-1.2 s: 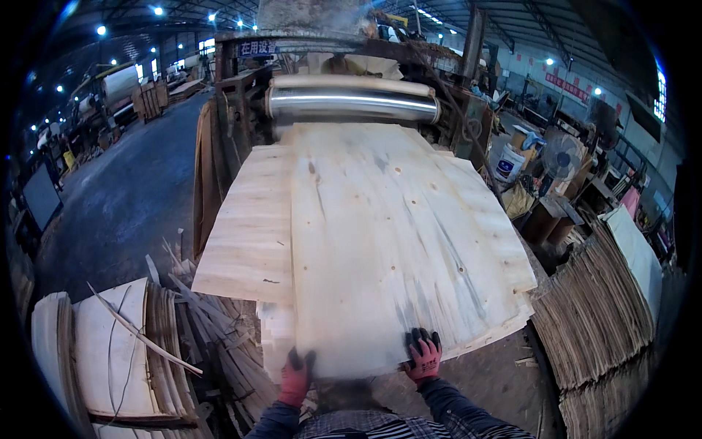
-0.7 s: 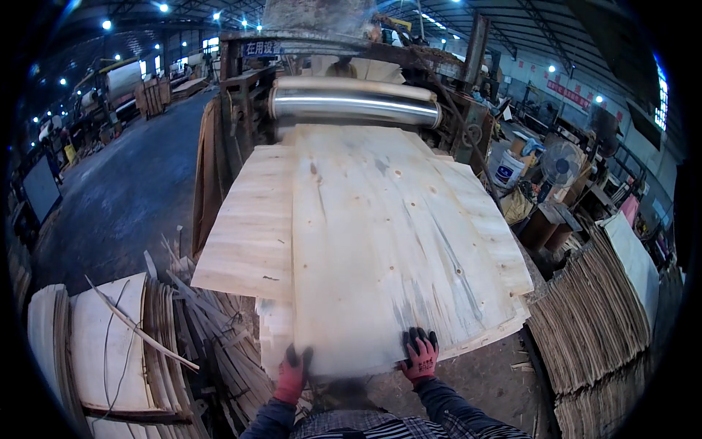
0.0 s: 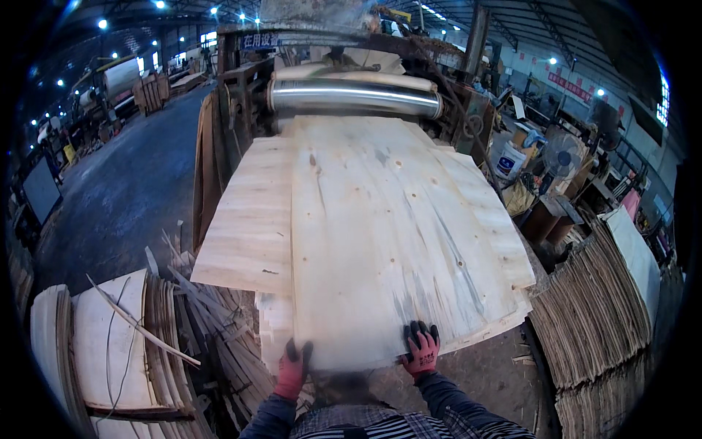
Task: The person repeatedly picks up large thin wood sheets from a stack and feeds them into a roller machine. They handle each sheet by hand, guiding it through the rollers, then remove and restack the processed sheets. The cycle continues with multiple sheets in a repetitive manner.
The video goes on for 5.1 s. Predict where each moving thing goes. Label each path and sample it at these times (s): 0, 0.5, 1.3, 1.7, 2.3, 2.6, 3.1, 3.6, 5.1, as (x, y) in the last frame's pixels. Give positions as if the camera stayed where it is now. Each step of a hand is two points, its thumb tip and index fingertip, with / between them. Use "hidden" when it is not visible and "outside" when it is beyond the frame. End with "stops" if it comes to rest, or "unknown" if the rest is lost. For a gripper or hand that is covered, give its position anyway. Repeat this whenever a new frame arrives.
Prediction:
large pale wood veneer sheet: (380, 228) (378, 228) (377, 228) (377, 228) (377, 227) (374, 225) (368, 218) (373, 222) (371, 193)
left hand: (308, 346)/(297, 339) (307, 347)/(299, 339) (303, 351)/(295, 339) (304, 350)/(297, 340) (303, 351)/(297, 341) (306, 348)/(297, 339) (276, 321)/(284, 298) (305, 362)/(276, 352) (502, 215)/(492, 205)
right hand: (399, 358)/(407, 340) (401, 359)/(408, 340) (403, 359)/(409, 340) (403, 359)/(409, 340) (405, 360)/(410, 341) (404, 358)/(410, 339) (452, 313)/(455, 284) (433, 320)/(430, 293) (556, 248)/(552, 237)

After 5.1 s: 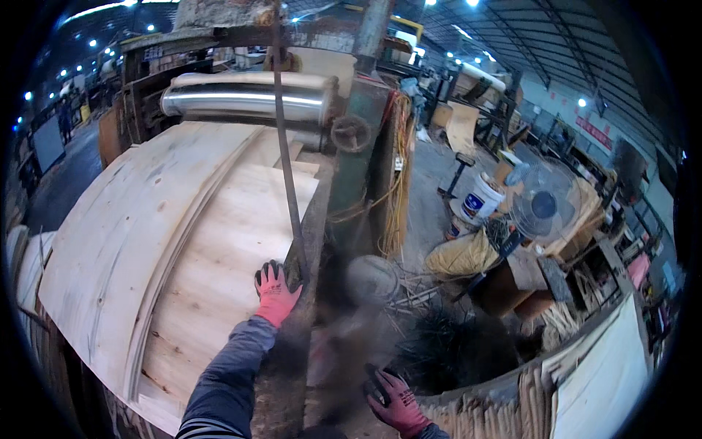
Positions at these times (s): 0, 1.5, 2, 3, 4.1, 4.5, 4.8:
large pale wood veneer sheet: (137, 219) (137, 219) (137, 219) (137, 219) (124, 251) (138, 246) (138, 242)
long dark metal rod: (283, 143) (264, 121) (273, 134) (307, 169) hidden hidden (277, 150)
left hand: (299, 287)/(278, 266) (320, 280)/(305, 261) (337, 298)/(324, 281) (290, 322)/(272, 308) unknown
right hand: (368, 398)/(376, 373) (270, 94)/(264, 97) (265, 102)/(264, 107) (302, 157)/(301, 160) (133, 391)/(111, 352) (81, 362)/(66, 323) (73, 347)/(67, 318)

